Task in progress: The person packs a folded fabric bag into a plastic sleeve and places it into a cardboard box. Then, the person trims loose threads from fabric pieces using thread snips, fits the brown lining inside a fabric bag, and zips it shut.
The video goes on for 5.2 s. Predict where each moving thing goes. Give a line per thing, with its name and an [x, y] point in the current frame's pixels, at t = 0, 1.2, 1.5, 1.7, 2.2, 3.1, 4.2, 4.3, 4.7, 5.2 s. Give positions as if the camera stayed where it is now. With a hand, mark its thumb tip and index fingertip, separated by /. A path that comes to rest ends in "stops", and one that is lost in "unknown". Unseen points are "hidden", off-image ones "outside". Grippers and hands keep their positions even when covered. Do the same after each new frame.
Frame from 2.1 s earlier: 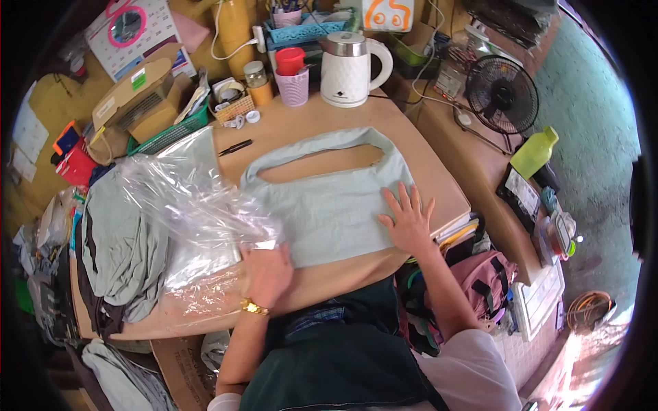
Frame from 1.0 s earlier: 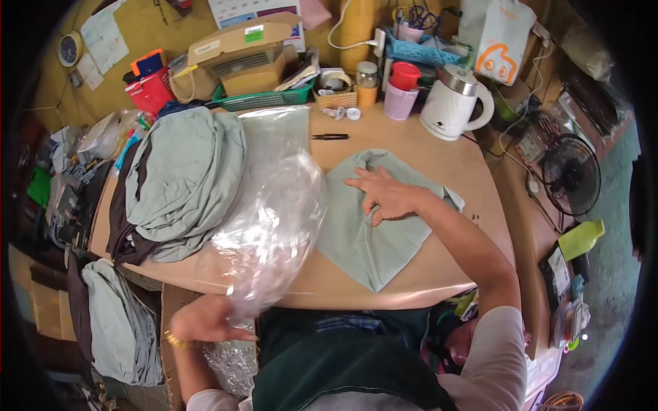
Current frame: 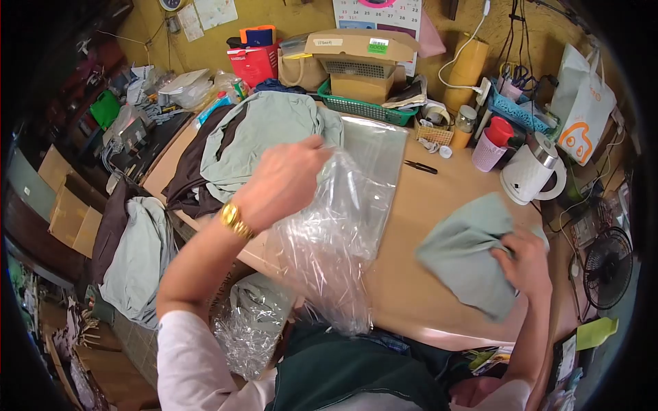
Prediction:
pale green fabric shoulder bag: [473, 252] [544, 301] [498, 246] [438, 259] [413, 282] [499, 267] [493, 275] [486, 273] [473, 281] [442, 285]
clear plastic sleeve: [327, 241] [543, 275] [503, 268] [449, 273] [411, 287] [500, 280] [491, 298] [488, 303] [475, 304] [454, 298]
left hand: [301, 179]/[323, 155] [482, 347]/[523, 308] [446, 350]/[473, 319] [430, 360]/[460, 327] [496, 218]/[472, 212] [474, 298]/[480, 250] [423, 306]/[419, 321] [434, 317]/[427, 327] [425, 325]/[422, 329] [396, 314]/[397, 308]
right hand: [498, 252]/[506, 249] [522, 228]/[541, 197] [465, 266]/[473, 239] [435, 248]/[439, 231] [382, 281]/[386, 235] [463, 252]/[481, 232] [444, 276]/[458, 249] [428, 296]/[432, 264] [418, 260]/[439, 236] [456, 254]/[482, 234]

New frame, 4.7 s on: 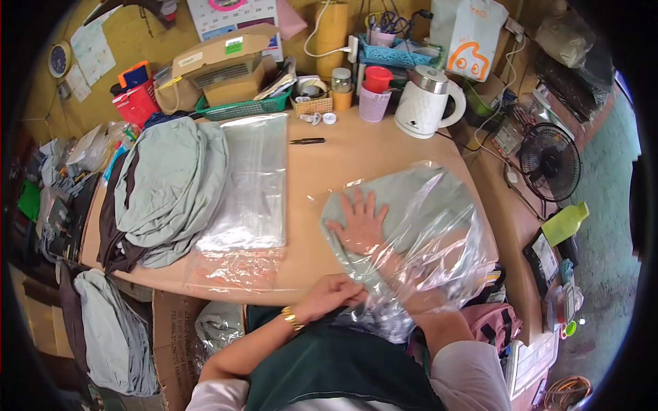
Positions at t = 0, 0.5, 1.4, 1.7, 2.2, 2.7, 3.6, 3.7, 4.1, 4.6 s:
pale green fabric shoulder bag: [396, 226] [363, 242] [365, 238] [357, 239] [350, 196] [344, 213] [343, 214] [344, 215] [346, 215] [303, 192]
clear plastic sleeve: [406, 247] [382, 249] [383, 250] [374, 254] [390, 193] [368, 216] [368, 217] [370, 218] [375, 217] [362, 185]
left hand: [360, 286]/[361, 291] [328, 287]/[329, 281] [307, 226]/[313, 226] [309, 227]/[318, 227] [304, 184]/[309, 182] [249, 186]/[243, 174] [176, 245]/[176, 240] [143, 271]/[137, 266] [293, 215]/[280, 187] [243, 202]/[243, 196]
right hand: [331, 228]/[342, 198] [366, 208]/[386, 179] [371, 188]/[391, 167] [378, 281]/[370, 247] [464, 180]/[460, 165] [437, 235]/[437, 230] [461, 257]/[462, 250] [467, 266]/[468, 256] [455, 247]/[450, 241] [478, 177]/[472, 180]

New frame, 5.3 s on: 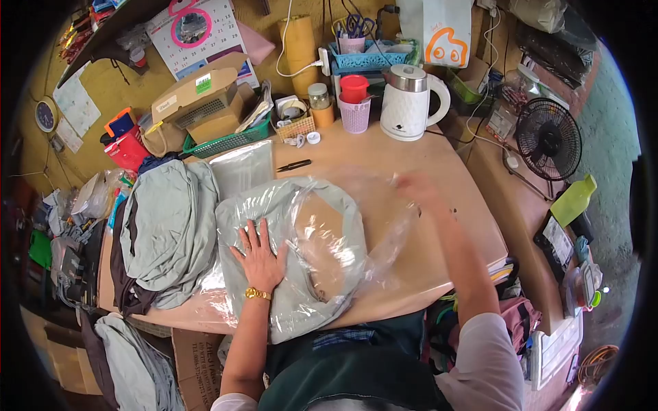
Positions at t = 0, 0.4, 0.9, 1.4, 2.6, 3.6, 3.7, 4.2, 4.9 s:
pale green fabric shoulder bag: [278, 259] [278, 258] [276, 257] [275, 256] [250, 243] [262, 271] [257, 270] [248, 274] [249, 279]
clear plastic sleeve: [314, 247] [320, 242] [323, 241] [326, 241] [297, 229] [322, 252] [315, 249] [296, 254] [273, 265]
right hand: [402, 196]/[403, 188] [382, 264]/[377, 240] [369, 240]/[371, 206] [424, 189]/[448, 183] [441, 173]/[447, 151] [394, 188]/[393, 175] [391, 195]/[383, 178] [372, 206]/[363, 205] [329, 198]/[336, 202]

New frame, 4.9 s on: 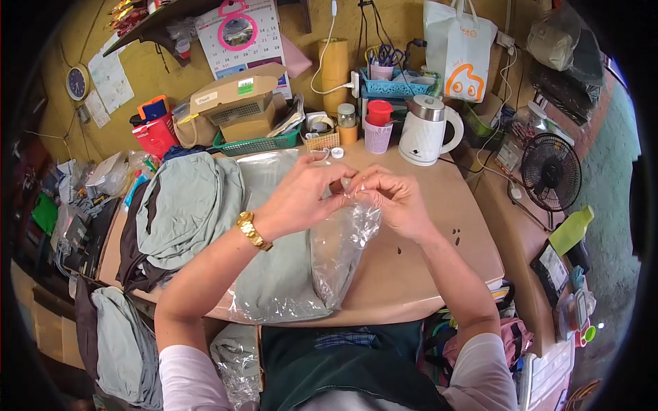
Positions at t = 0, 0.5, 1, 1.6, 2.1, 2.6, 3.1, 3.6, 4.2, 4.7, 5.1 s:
pale green fabric shoulder bag: [283, 252] [285, 251] [304, 252] [311, 253] [311, 258] [315, 259] [292, 257] stops
clear plastic sleeve: [306, 241] [317, 241] [335, 231] [346, 231] [338, 225] [356, 244] [322, 261] [320, 264] stops
left hand: [346, 195]/[350, 180] [261, 199]/[250, 194] [231, 160]/[223, 153] [233, 167]/[221, 158] [203, 141]/[208, 148] [210, 140]/[229, 145] [366, 235]/[363, 174] [360, 254]/[368, 249] [350, 248]/[349, 245] [360, 239]/[364, 238] [365, 238]/[365, 236]
right hand: [361, 191]/[366, 195] [427, 256]/[427, 244] [447, 208]/[452, 195] [484, 186]/[485, 182] [461, 170]/[459, 178] [479, 193]/[475, 192] [373, 212]/[378, 217] [375, 218]/[378, 215] [380, 201]/[369, 207] [391, 197]/[364, 191] [381, 215]/[381, 195]

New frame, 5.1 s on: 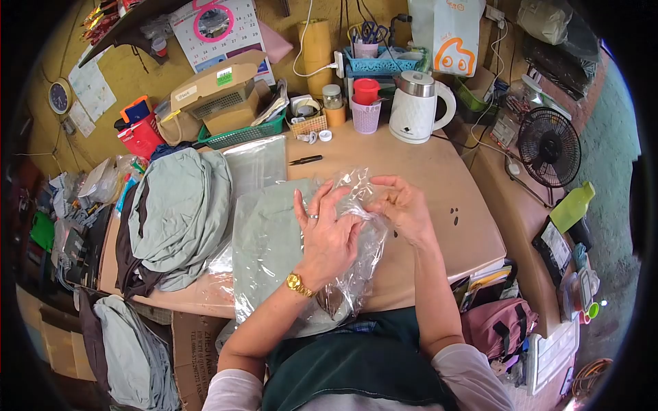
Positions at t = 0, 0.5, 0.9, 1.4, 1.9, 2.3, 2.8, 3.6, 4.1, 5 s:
pale green fabric shoulder bag: [278, 255] [276, 254] [278, 255] [275, 255] [278, 254] [279, 255] [279, 255] [370, 167] [403, 214] [395, 209]
clear plastic sleeve: [306, 255] [301, 254] [301, 256] [298, 255] [300, 254] [300, 257] [303, 255] [321, 129] [355, 222] [347, 224]
left hand: [357, 225]/[356, 224] [351, 236]/[346, 230] [363, 237]/[359, 220] [357, 231]/[358, 227] [367, 240]/[368, 230] [360, 238]/[353, 221] [369, 240]/[367, 235] [216, 72]/[229, 58] [273, 204]/[279, 209] [292, 236]/[297, 238]
right hand: [372, 199]/[371, 177] [354, 231]/[352, 227] [365, 221]/[363, 221] [370, 236]/[372, 234] [370, 228]/[371, 226] [376, 232]/[375, 232] [382, 221]/[382, 228] [423, 209]/[414, 184] [397, 168]/[397, 157] [392, 162]/[391, 161]

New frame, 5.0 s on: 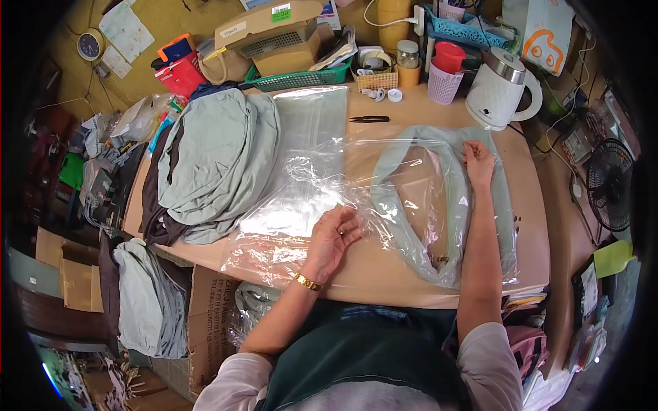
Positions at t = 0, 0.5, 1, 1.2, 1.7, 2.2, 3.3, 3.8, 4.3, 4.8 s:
pale green fabric shoulder bag: [463, 203] [464, 207] [460, 207] [461, 206] [465, 208] [456, 212] [458, 210] [446, 204] [237, 294] [236, 304]
clear plastic sleeve: [406, 206] [408, 209] [398, 209] [395, 209] [402, 206] [417, 204] [412, 216] [392, 212] [227, 317] [234, 326]
left hand: [344, 211]/[348, 213] [324, 225]/[321, 226] [297, 217]/[305, 216] [303, 212]/[300, 225] [334, 190]/[326, 170] [356, 192]/[342, 164] [345, 195]/[331, 170] [315, 192]/[283, 162] [201, 344]/[194, 335] [246, 359]/[229, 366]
right hand: [466, 145]/[465, 143] [466, 144]/[464, 143] [465, 145]/[464, 143] [465, 145]/[464, 143] [449, 148]/[450, 147] [437, 149]/[443, 132] [431, 241]/[442, 208] [490, 226]/[508, 216] [239, 305]/[224, 293] [248, 306]/[237, 301]

